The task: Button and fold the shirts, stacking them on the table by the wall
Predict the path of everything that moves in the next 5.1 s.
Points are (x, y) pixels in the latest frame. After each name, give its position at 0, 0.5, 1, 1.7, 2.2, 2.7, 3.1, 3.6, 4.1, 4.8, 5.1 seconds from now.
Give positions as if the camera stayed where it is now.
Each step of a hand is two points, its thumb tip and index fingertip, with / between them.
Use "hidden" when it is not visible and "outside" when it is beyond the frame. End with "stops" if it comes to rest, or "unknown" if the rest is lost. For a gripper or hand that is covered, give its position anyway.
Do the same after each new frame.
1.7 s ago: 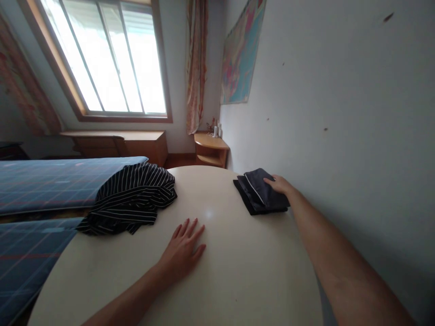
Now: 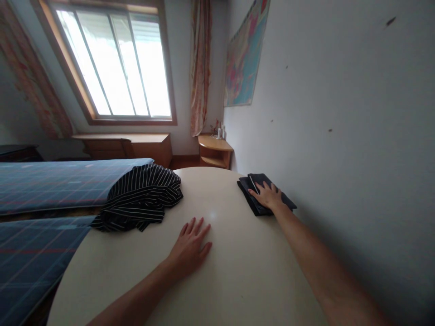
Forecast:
folded navy garment with white piping: (269, 192) (277, 202) stops
black shirt with white stripes: (141, 197) (141, 197) (150, 195) (168, 208) (186, 200) (201, 215) (196, 223) (199, 234) (198, 264) (196, 209) (196, 221)
left hand: (209, 244)/(211, 226) (166, 213)/(163, 201) (173, 210)/(176, 206) (208, 241)/(214, 235) (187, 229)/(192, 209) (191, 218)/(196, 213) (185, 221)/(192, 211) (177, 209)/(182, 202) (193, 233)/(189, 239) (184, 170)/(183, 168) (190, 195)/(183, 185)
right hand: (250, 189)/(256, 183) (225, 213)/(226, 206) (226, 218)/(223, 208) (210, 241)/(205, 230) (236, 200)/(231, 204) (244, 196)/(242, 197) (227, 227)/(224, 207) (237, 206)/(234, 193) (228, 228)/(221, 212) (235, 175)/(229, 161) (226, 196)/(226, 190)

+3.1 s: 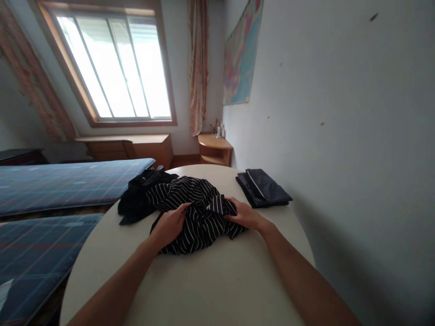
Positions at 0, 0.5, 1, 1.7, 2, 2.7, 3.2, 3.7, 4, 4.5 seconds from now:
black shirt with white stripes: (195, 214) (198, 222) (198, 250) (195, 201) (196, 213) (192, 206) (196, 199) (193, 198) (195, 194) (200, 194)
left hand: (185, 213)/(192, 204) (178, 202)/(182, 196) (193, 224)/(189, 229) (183, 166)/(183, 164) (190, 190)/(183, 181) (168, 181)/(169, 178) (179, 186)/(178, 184) (188, 214)/(188, 213) (182, 206)/(182, 206) (181, 203)/(181, 204)
right hand: (225, 218)/(222, 200) (233, 197)/(231, 186) (225, 219)/(219, 204) (232, 170)/(226, 156) (225, 191)/(225, 185) (232, 219)/(228, 217) (246, 193)/(242, 188) (231, 209)/(227, 207) (252, 177)/(243, 174) (235, 191)/(232, 190)

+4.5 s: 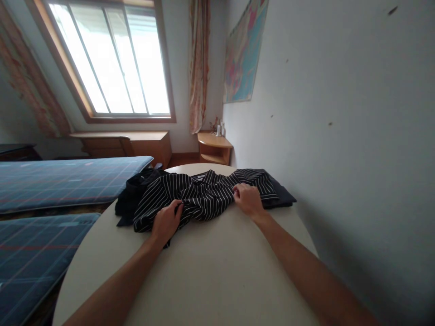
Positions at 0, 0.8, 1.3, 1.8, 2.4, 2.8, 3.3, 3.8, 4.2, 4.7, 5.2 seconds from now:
left hand: (182, 205)/(182, 205) (188, 224)/(193, 211) (170, 207)/(172, 204) (166, 204)/(171, 201) (189, 236)/(193, 221) (182, 216)/(186, 213) (180, 210)/(181, 206) (184, 211)/(184, 205) (192, 231)/(196, 217) (180, 210)/(183, 207) (197, 221)/(199, 218)
right hand: (238, 192)/(235, 191) (220, 210)/(217, 208) (200, 239)/(197, 231) (252, 191)/(248, 187) (241, 199)/(240, 192) (236, 214)/(233, 212) (223, 229)/(221, 215) (231, 206)/(228, 204) (252, 193)/(251, 192) (252, 196)/(248, 192) (207, 229)/(205, 217)

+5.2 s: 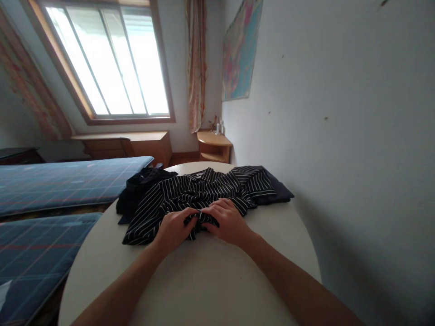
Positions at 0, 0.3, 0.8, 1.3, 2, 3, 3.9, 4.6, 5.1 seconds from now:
black shirt with white stripes: (203, 197) (203, 201) (202, 217) (201, 237) (205, 235) (206, 235) (206, 225) (209, 213) (211, 215)
left hand: (195, 217)/(198, 214) (196, 221)/(197, 211) (183, 204)/(187, 209) (181, 218)/(179, 206) (189, 216)/(188, 214) (149, 183)/(153, 181) (188, 203)/(191, 191) (195, 217)/(193, 203) (196, 216)/(194, 203)
right hand: (205, 224)/(202, 213) (229, 201)/(220, 199) (210, 233)/(203, 234) (208, 229)/(202, 229) (238, 203)/(239, 206) (229, 218)/(228, 206) (210, 194)/(209, 189) (201, 176)/(209, 172) (207, 179)/(208, 181)

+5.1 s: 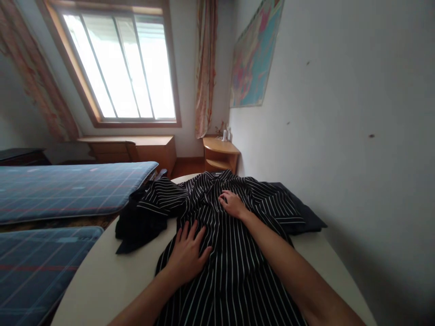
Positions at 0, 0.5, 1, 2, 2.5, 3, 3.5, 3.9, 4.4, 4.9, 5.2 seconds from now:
black shirt with white stripes: (224, 244) (230, 252) (232, 238) (231, 246) (228, 249) (232, 256) (230, 242) (230, 243) (230, 243) (231, 241) (229, 237)
left hand: (208, 247)/(205, 228) (182, 229)/(187, 222) (179, 242)/(183, 237) (173, 231)/(174, 229) (204, 269)/(204, 253) outside/(225, 298) (214, 279)/(217, 269) (220, 319)/(218, 296) outside/(219, 300) (218, 283)/(220, 279) (213, 286)/(219, 266)
right hand: (219, 198)/(219, 198) (215, 276)/(212, 248) (247, 252)/(234, 244) (223, 281)/(216, 269) (249, 273)/(246, 264) outside/(243, 319) outside/(238, 309) (245, 287)/(242, 285) outside/(236, 304) (231, 290)/(228, 284) (235, 273)/(230, 267)

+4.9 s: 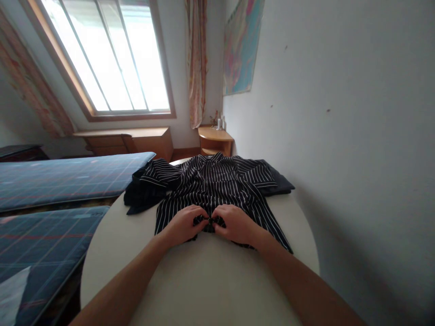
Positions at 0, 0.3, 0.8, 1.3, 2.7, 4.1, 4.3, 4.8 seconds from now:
left hand: (206, 222)/(208, 220) (203, 227)/(208, 215) (199, 217)/(203, 212) (193, 215)/(199, 210) (201, 225)/(207, 216) (207, 232)/(211, 224) (206, 234)/(210, 225) (207, 223)/(207, 225)
right hand: (215, 225)/(213, 222) (219, 216)/(215, 214) (219, 217)/(215, 216) (217, 245)/(216, 236) (226, 219)/(222, 218) (224, 229)/(220, 229) (224, 235)/(221, 236) (221, 225)/(219, 224)

